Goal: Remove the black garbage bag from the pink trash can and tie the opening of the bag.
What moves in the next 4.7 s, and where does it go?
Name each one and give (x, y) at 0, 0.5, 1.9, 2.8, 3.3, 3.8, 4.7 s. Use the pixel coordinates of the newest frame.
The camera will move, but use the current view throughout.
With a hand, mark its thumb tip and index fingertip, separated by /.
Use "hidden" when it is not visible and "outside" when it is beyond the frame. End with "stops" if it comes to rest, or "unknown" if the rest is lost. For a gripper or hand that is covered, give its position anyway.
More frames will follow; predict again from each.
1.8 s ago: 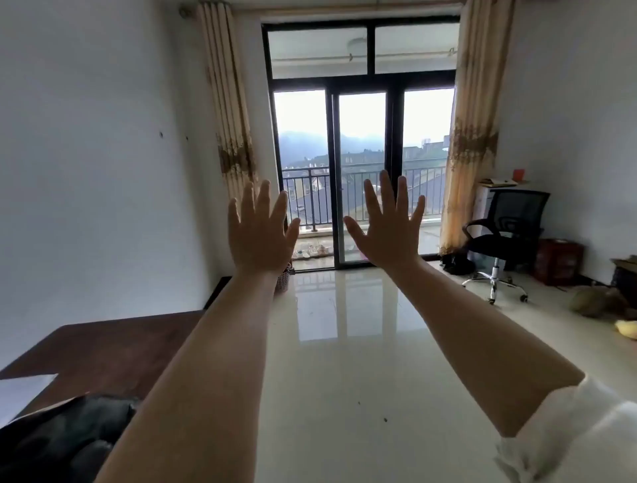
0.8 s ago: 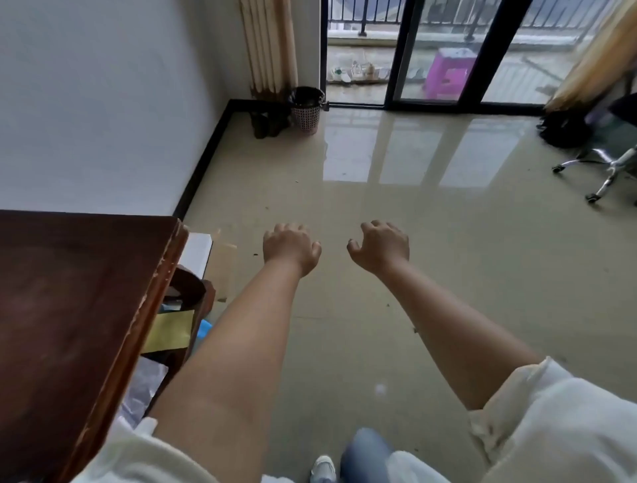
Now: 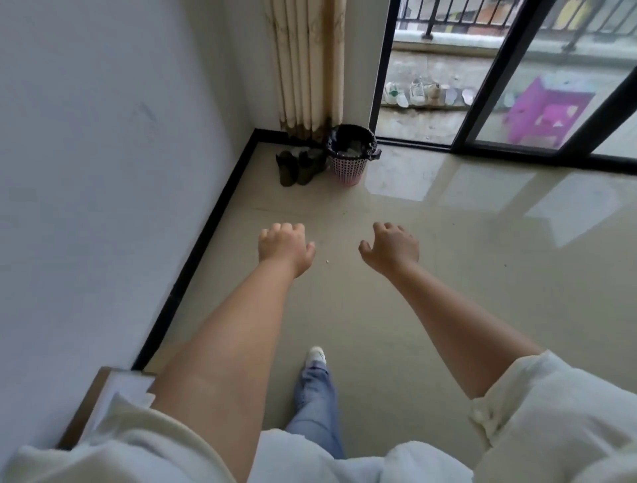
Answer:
black garbage bag with paper waste: (351, 144) (351, 144) (346, 140) (346, 139) (347, 139) (343, 134) (346, 115)
left hand: (309, 241)/(293, 234) (320, 101)/(311, 101) (332, 153)/(330, 156) (317, 136)/(318, 134) (336, 123)/(334, 117) (331, 101)/(332, 103) (349, 71)/(348, 76)
right hand: (365, 240)/(377, 235) (346, 107)/(356, 107) (342, 161)/(343, 161) (370, 154)/(375, 151) (370, 142)/(376, 146) (374, 122)/(372, 120) (388, 76)/(381, 76)

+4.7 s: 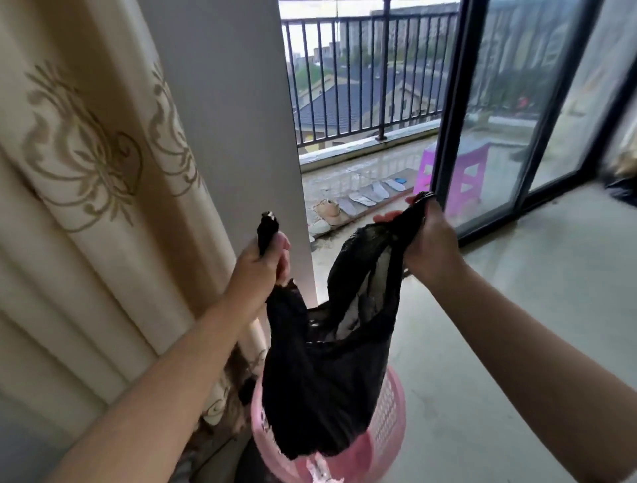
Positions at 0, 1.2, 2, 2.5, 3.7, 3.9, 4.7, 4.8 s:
black garbage bag with paper waste: (333, 359) outside outside outside outside outside outside outside
left hand: (279, 232)/(289, 249) (510, 445)/(501, 397) (473, 426)/(473, 445) (454, 425)/(464, 446) (436, 409)/(471, 431) (468, 413)/(492, 458) outside outside
right hand: (416, 196)/(406, 203) outside (631, 452)/(593, 470) outside outside (547, 468)/outside outside outside

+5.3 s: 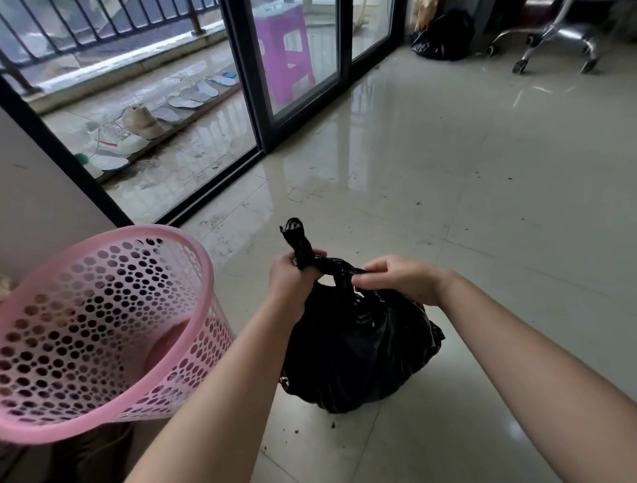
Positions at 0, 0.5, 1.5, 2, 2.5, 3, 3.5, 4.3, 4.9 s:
black garbage bag with paper waste: (356, 344) (354, 338) (360, 335) (341, 310) (391, 372) (399, 384) (405, 382) (365, 377) (359, 363)
left hand: (321, 272)/(327, 257) (339, 271)/(345, 268) (324, 272)/(329, 277) (257, 226)/(264, 259) (286, 291)/(283, 313) (327, 328)/(322, 328) (360, 355)/(354, 346) (358, 336)/(344, 321) (340, 301)/(338, 312)
right hand: (348, 289)/(355, 298) (381, 259)/(376, 239) (360, 256)/(355, 261) (414, 193)/(429, 214) (457, 265)/(474, 272) (409, 292)/(410, 297) (426, 290)/(423, 302) (406, 302)/(410, 298) (407, 289)/(390, 261)

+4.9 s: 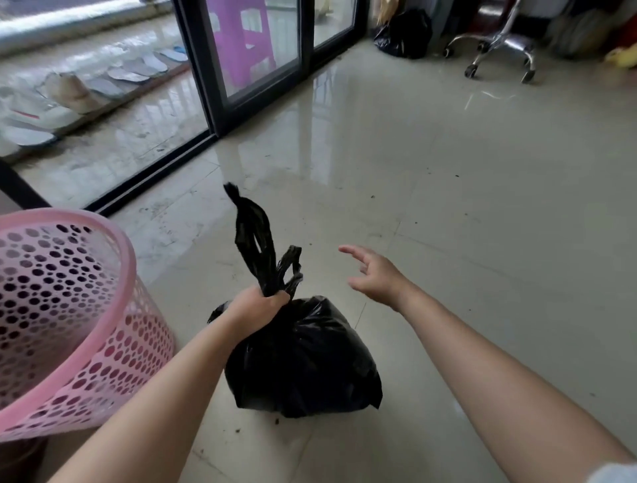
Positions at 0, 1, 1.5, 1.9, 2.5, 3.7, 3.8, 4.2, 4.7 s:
black garbage bag with paper waste: (301, 357) (295, 351) (282, 335) (325, 352) (324, 365) (324, 398) (325, 397) (314, 411) (315, 411)
left hand: (284, 292)/(282, 305) (274, 278)/(294, 272) (287, 307)/(283, 303) (295, 337)/(281, 327) (275, 306)/(285, 294) (297, 320)/(302, 312) (285, 284)/(299, 294) (241, 305)/(239, 335) (254, 320)/(252, 348)
right hand: (352, 280)/(337, 251) (299, 251)/(326, 275) (332, 337)/(349, 352) (338, 323)/(318, 317) (325, 330)/(320, 337) (320, 327)/(312, 326) (322, 320)/(321, 322) (328, 366)/(327, 367) (331, 382)/(336, 381)

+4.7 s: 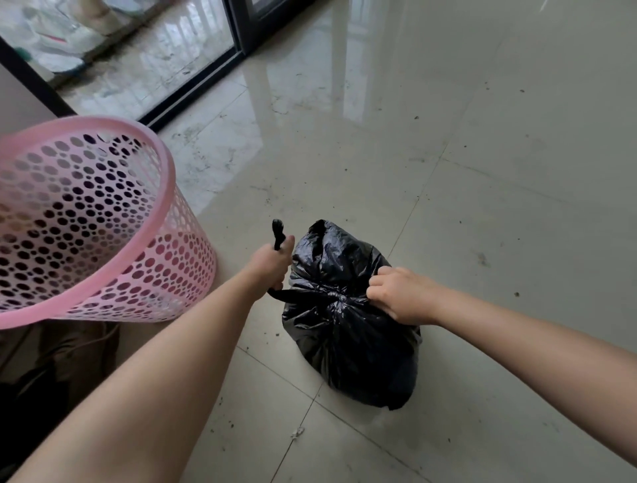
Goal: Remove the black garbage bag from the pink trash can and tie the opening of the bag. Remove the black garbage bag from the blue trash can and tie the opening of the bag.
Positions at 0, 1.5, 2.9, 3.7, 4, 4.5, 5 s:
black garbage bag with paper waste: (350, 319) hidden outside outside outside outside outside

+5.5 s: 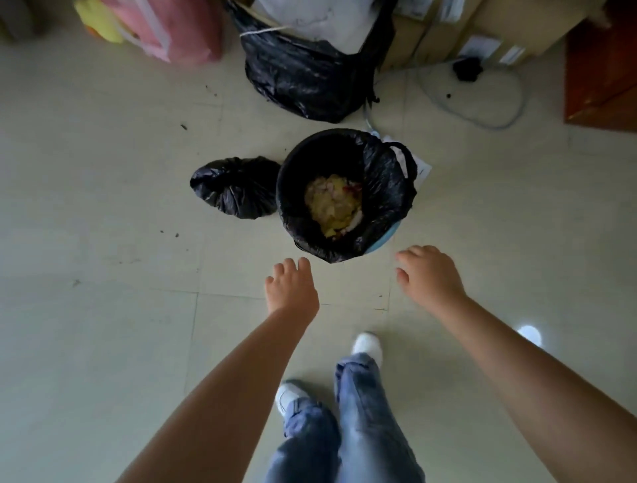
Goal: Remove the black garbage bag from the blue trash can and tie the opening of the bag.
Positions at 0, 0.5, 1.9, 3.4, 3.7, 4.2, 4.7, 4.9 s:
black garbage bag with food scraps: (344, 195) (345, 197) (340, 183) (350, 179) (352, 169) (249, 234) (221, 297) (220, 295)
left hand: (301, 284)/(299, 265) (342, 274)/(333, 249) (292, 245)/(301, 246) (293, 153)/(295, 137) (241, 147)/(221, 130) (105, 225)/(96, 263) (138, 302)/(114, 301) (157, 318)/(127, 298)
right hand: (399, 265)/(397, 258) (362, 262)/(358, 250) (411, 202)/(410, 201) (428, 89)/(419, 86) (456, 11)/(436, 6) (200, 99)/(210, 166) (184, 256)/(191, 258) (200, 275)/(188, 269)

